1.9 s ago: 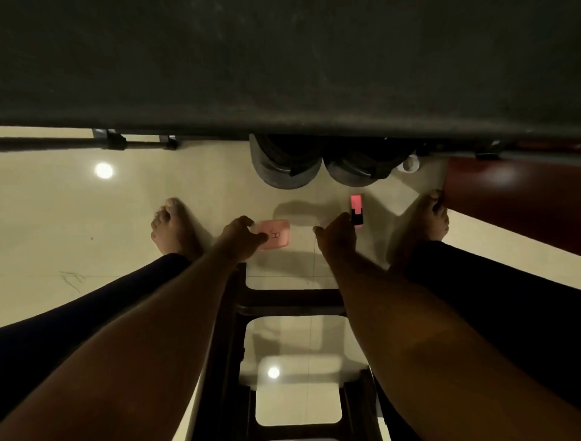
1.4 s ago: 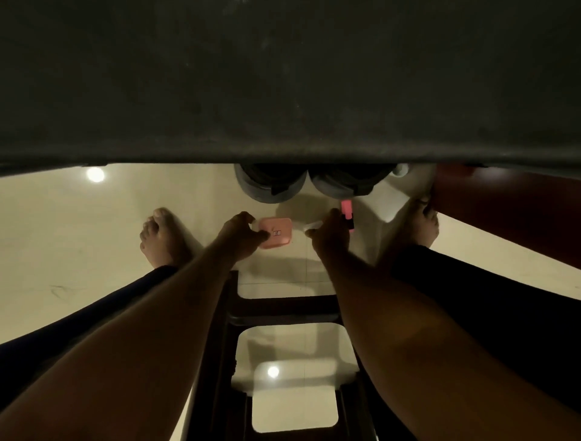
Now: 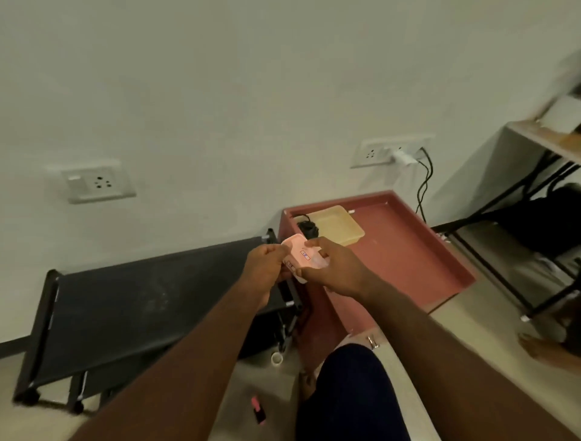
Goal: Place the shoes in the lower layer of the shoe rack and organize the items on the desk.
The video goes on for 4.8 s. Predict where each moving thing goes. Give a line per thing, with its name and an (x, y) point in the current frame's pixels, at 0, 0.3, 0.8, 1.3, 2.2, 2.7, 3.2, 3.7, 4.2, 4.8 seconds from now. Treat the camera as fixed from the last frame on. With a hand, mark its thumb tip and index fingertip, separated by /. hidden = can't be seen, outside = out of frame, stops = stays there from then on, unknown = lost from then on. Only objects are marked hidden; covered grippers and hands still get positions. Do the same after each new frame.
small pink case: (304, 254) (339, 213) (328, 214) stops
left hand: (289, 246)/(290, 252) (307, 236)/(307, 232) (314, 240)/(316, 236) (313, 244)/(315, 241) (312, 245)/(314, 240) (313, 248)/(314, 241) (312, 247)/(312, 240) (311, 247)/(313, 239) (308, 256)/(309, 243) (250, 347)/(243, 345)
right hand: (301, 271)/(306, 245) (330, 222)/(344, 216) (324, 223)/(337, 214) (332, 210)/(340, 211) (328, 227)/(340, 226) (345, 227)/(350, 229) (334, 238)/(353, 229) (324, 234)/(324, 237) (321, 230)/(322, 233) (275, 325)/(274, 329)

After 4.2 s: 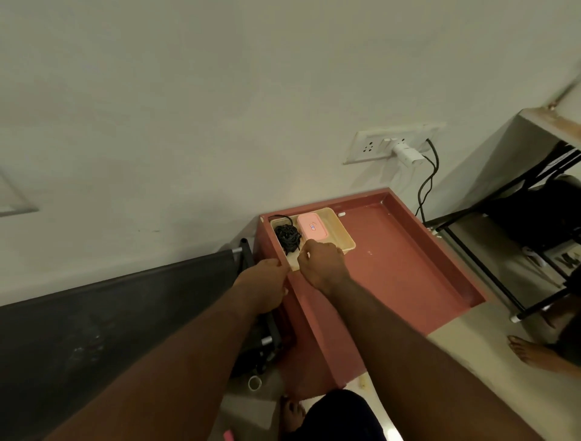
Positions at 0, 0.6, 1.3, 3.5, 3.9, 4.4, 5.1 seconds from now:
pink and black highlighter: (229, 436) (229, 436) (229, 436) (219, 432) (200, 419) (208, 424) (334, 295)
small white plastic ring: (254, 383) (254, 383) (254, 383) (245, 398) (229, 418) (253, 406) (348, 315)
left hand: (288, 288)/(289, 267) outside/(193, 436) outside (226, 433)/(218, 436) (209, 424)/(208, 435) (238, 425)/(236, 432) (333, 277)/(339, 287)
right hand: (305, 250)/(306, 252) (241, 403)/(240, 401) outside (239, 406)/(244, 409) (228, 409)/(232, 416) (235, 440)/(235, 415) (338, 288)/(332, 286)

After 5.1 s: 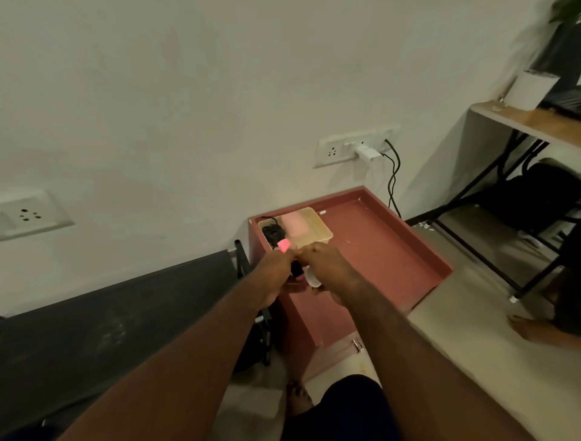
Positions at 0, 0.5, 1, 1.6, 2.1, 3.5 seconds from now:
pink and black highlighter: (290, 255) (306, 230) (301, 240) stops
small white plastic ring: (312, 277) (327, 247) hidden hidden hidden (310, 221)
left hand: (295, 248)/(303, 257) (296, 239)/(301, 244) (289, 250)/(292, 250) (293, 253)/(296, 242) stops
right hand: (298, 255)/(295, 255) (309, 235)/(319, 233) (317, 234)/(321, 231) (307, 242)/(318, 236) (305, 226)/(314, 226) (316, 219)/(310, 221)

